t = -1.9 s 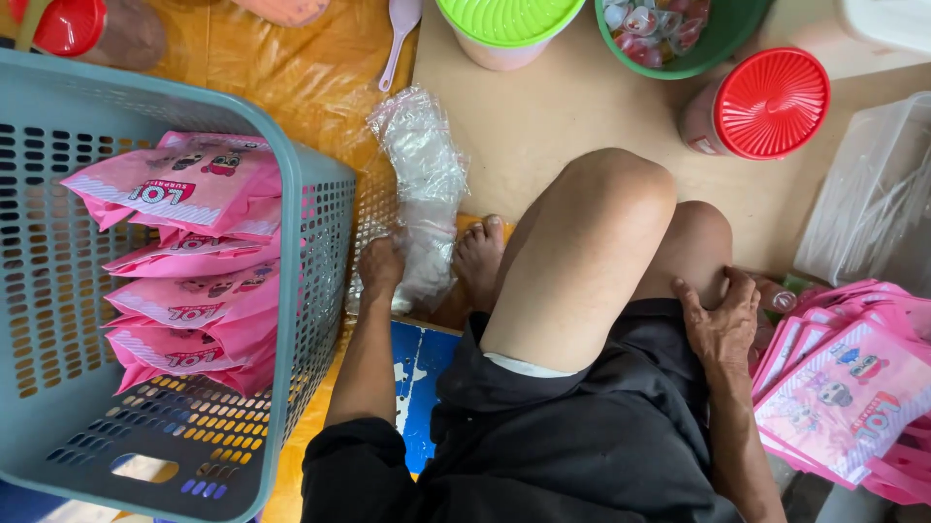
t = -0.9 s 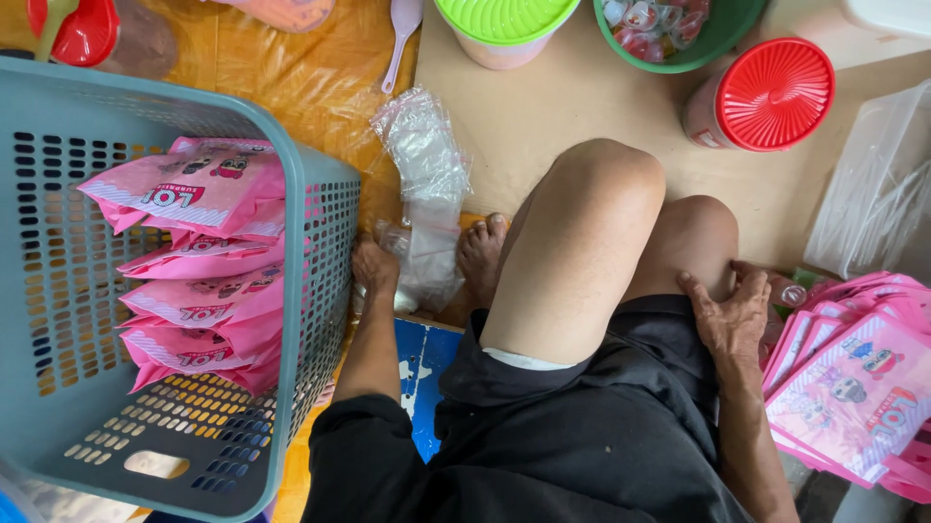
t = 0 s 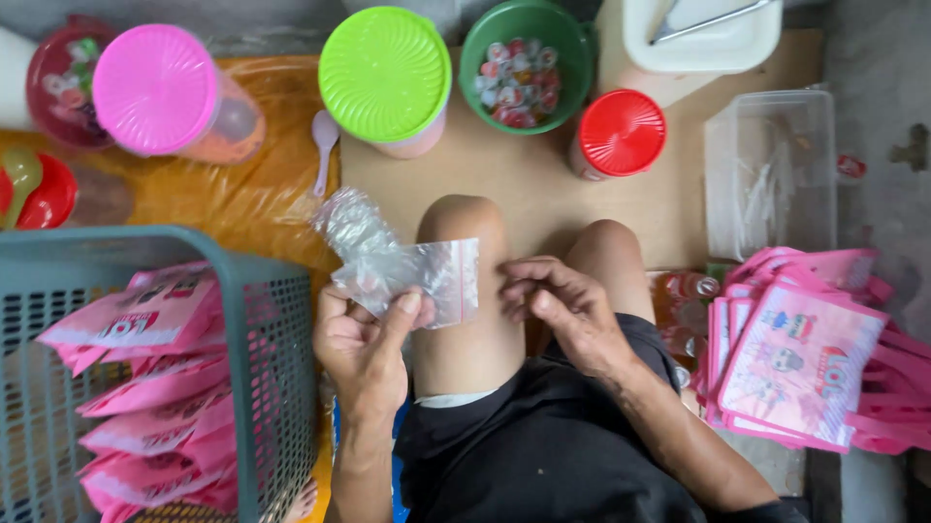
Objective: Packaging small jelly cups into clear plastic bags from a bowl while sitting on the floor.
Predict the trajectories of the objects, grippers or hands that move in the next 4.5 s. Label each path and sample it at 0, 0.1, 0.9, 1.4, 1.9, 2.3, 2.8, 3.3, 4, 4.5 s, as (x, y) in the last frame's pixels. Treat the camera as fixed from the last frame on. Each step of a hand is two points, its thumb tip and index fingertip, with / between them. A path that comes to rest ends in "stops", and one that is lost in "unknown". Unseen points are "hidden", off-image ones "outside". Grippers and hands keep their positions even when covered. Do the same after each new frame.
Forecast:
green plastic bowl: (525, 67) (525, 67) (525, 67) (523, 66) (509, 149) (519, 234) stops
small clear zip bag: (412, 282) (475, 289) (534, 288) (421, 196) (415, 183) (453, 243) (469, 293) (454, 276) (460, 271) (438, 265)
left hand: (411, 296)/(375, 285) (475, 302)/(438, 286) (522, 268)/(525, 298) (422, 189)/(416, 202) (411, 169)/(409, 186) (452, 228)/(449, 246) (491, 281)/(489, 283) (462, 255)/(468, 260) (476, 251)/(477, 257) (452, 251)/(453, 253)
right hand: (533, 294)/(510, 268) (541, 293)/(519, 277) (554, 299)/(562, 319) (498, 153)/(505, 142) (496, 245)/(504, 226) (525, 283)/(528, 272) (500, 298)/(499, 284) (544, 237)/(548, 234) (492, 285)/(481, 288) (518, 234)/(516, 224)

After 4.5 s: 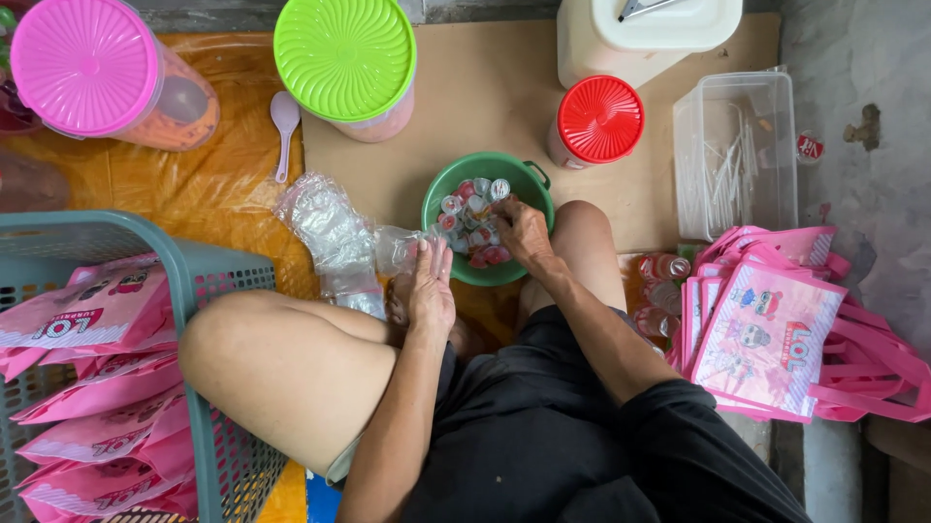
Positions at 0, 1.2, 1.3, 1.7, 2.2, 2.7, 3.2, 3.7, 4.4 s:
small clear zip bag: (412, 253) (431, 245) (434, 246) (425, 249) (418, 251) (421, 253) (422, 255) (434, 245) (431, 246)
red jelly cup: hidden (453, 253) (451, 252) (429, 244) (421, 247) (422, 249) (421, 249) (433, 236) (418, 235)
white jelly cup: hidden hidden hidden hidden hidden hidden (475, 246) (458, 252) (449, 252)
left hand: (426, 238)/(427, 240) (441, 239)/(446, 239) (443, 237)/(448, 237) (432, 241)/(436, 241) (421, 243)/(425, 241) (421, 241)/(426, 242) (426, 243)/(431, 245) (445, 236)/(445, 234) (443, 239)/(440, 234)
right hand: (494, 220)/(492, 211) (459, 259)/(459, 249) (463, 258)/(460, 248) (481, 233)/(480, 230) (487, 240)/(476, 230) (465, 259)/(463, 244) (478, 235)/(485, 236) (465, 252)/(466, 246) (461, 257)/(461, 262)

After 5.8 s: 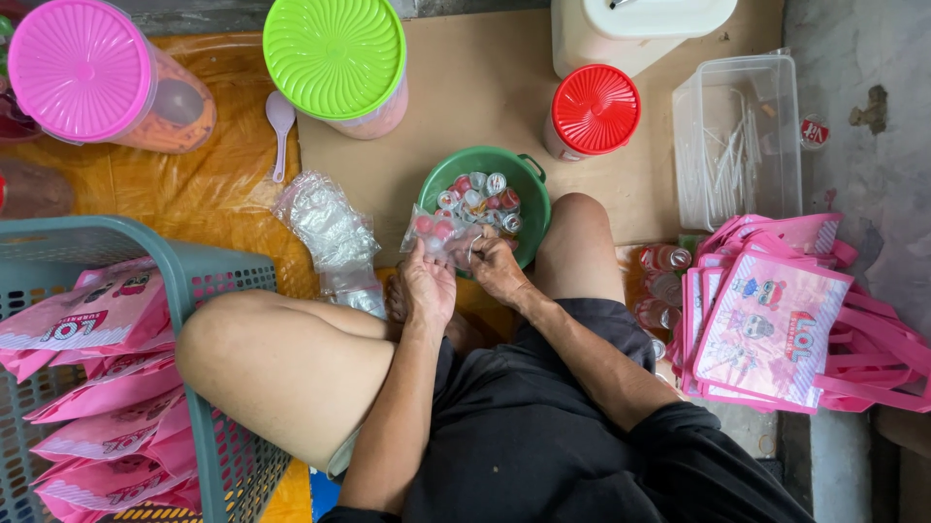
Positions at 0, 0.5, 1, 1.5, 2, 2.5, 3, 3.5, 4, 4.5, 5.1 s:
small clear zip bag: (441, 237) (430, 243) (429, 241) (430, 242) (440, 240) (438, 240) (514, 261) (496, 259) (488, 258) stops
orange jelly cup: hidden hidden (481, 210) (475, 238) (457, 249) (487, 256) (518, 263) (497, 266) hidden hidden (496, 272)
left hand: (419, 235)/(425, 232) (422, 232)/(417, 238) (428, 230)/(416, 233) (440, 236)/(419, 235) (452, 231)/(426, 227) (449, 228)/(423, 223) (507, 256)/(501, 238) (489, 248)/(489, 254) (501, 255)/(484, 236) (500, 257)/(481, 245) (490, 258)/(472, 241)
right hand: (459, 251)/(451, 256) (488, 203)/(491, 196) (493, 200)/(490, 199) (484, 245)/(490, 230) (467, 254)/(468, 246) (456, 263)/(462, 267) (529, 250)/(544, 224) (516, 247)/(517, 247) (510, 249)/(510, 254) stops

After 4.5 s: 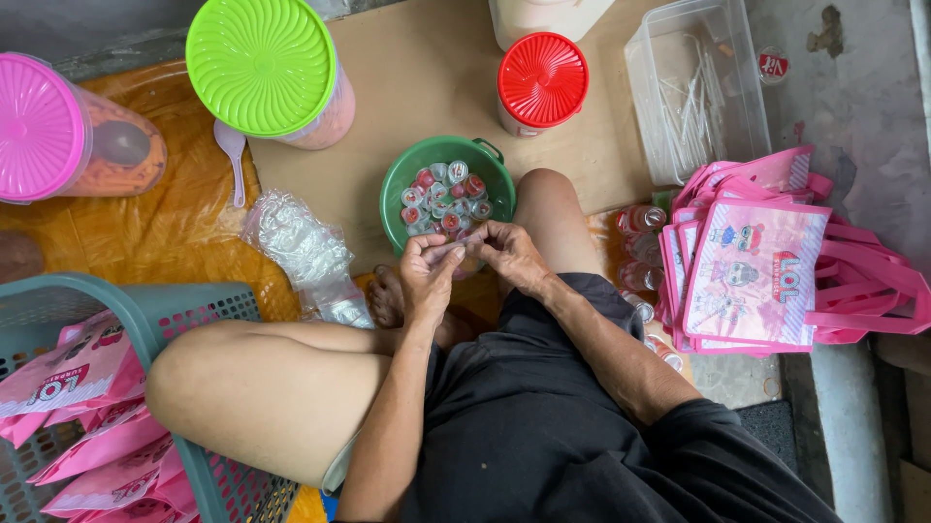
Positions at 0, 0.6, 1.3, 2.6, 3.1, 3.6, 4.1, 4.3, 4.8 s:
small clear zip bag: (454, 254) (457, 257) (460, 260) (462, 248) (558, 176) (605, 143) stops
orange jelly cup: hidden (470, 262) hidden (474, 253) (545, 201) (615, 150) stops
left hand: (463, 249)/(443, 239) (455, 250)/(435, 237) (462, 252)/(444, 236) (446, 241)/(417, 234) (390, 234)/(382, 232) (251, 253)/(235, 236) (278, 242)/(271, 235) (286, 281)/(273, 279) (349, 326)/(300, 323)
right hand: (467, 246)/(469, 246) (470, 244)/(470, 241) (470, 254)/(472, 235) (466, 237)/(468, 250) (588, 160)/(579, 182) (574, 172)/(593, 175) (542, 194)/(559, 175) (540, 192)/(554, 177) (531, 190)/(547, 180)

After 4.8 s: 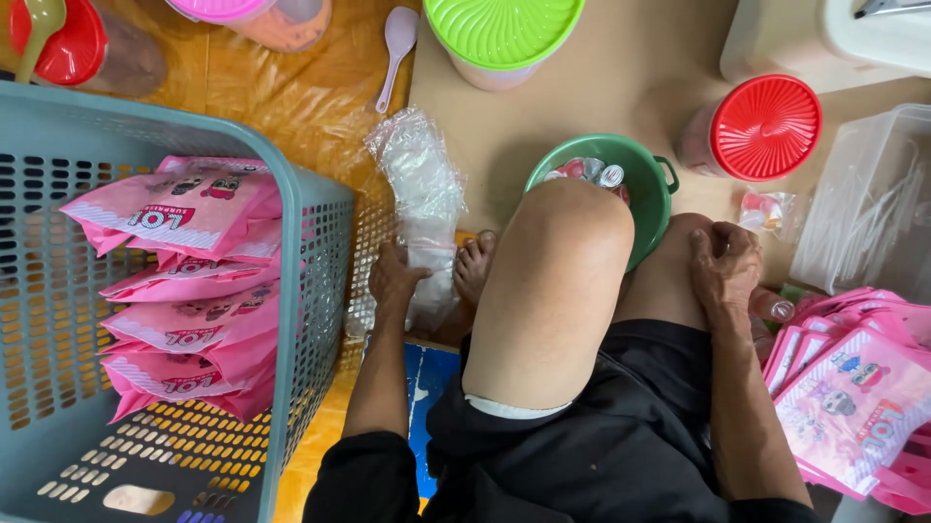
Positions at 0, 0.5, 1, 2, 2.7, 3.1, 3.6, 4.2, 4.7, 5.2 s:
small clear zip bag: hidden hidden (400, 274) (370, 245) (626, 296) (607, 295) (588, 285) (553, 278) (511, 245) (504, 240)
left hand: (434, 273)/(387, 247) (377, 273)/(365, 268) (391, 266)/(383, 266) (376, 259)/(366, 246) (618, 297)/(597, 280) (619, 280)/(584, 264) (585, 286)/(581, 272) (580, 268)/(567, 268) (533, 234)/(527, 242) (521, 217)/(520, 240)
right hand: (700, 233)/(716, 228) (701, 235)/(717, 229) (698, 240)/(718, 232) (707, 242)/(731, 231) (663, 295)/(664, 239) (619, 281)/(635, 266) (594, 288)/(617, 269) (582, 273)/(581, 262) (536, 194)/(545, 188) (588, 248)/(594, 241)

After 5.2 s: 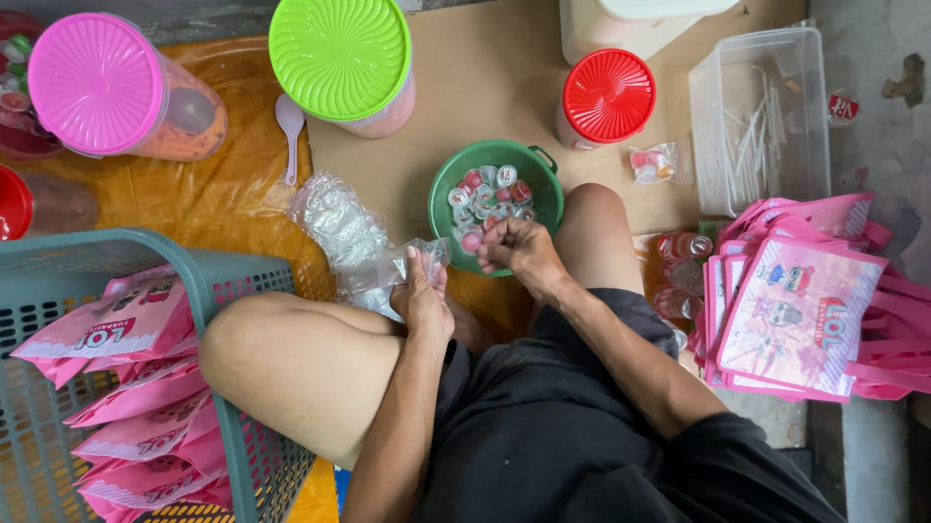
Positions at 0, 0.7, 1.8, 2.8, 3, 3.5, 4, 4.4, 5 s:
small clear zip bag: (404, 266) (415, 252) (424, 252) (437, 243) (434, 244) (432, 250) (445, 250) (449, 251) (431, 255)
pink jelly cup: (471, 241) (424, 243) (428, 247) (442, 236) (433, 234) (424, 236) (433, 245) (426, 250) (407, 253)
orange jelly cup: hidden hidden (467, 246) (466, 246) (460, 244) (460, 242) (449, 260) (446, 268) hidden
left hand: (410, 241)/(422, 262) (446, 244)/(434, 241) (451, 247)/(444, 243) (459, 248)/(447, 236) (452, 246)/(441, 232) (429, 237)/(426, 219) (444, 242)/(440, 232) (448, 245)/(442, 237) (435, 242)/(410, 240)
right hand: (477, 250)/(483, 242) (484, 236)/(486, 228) (475, 234)/(471, 248) (476, 231)/(478, 244) (482, 234)/(474, 243) (468, 246)/(471, 234) (477, 261)/(468, 255) (463, 269)/(454, 261) (511, 207)/(510, 201)

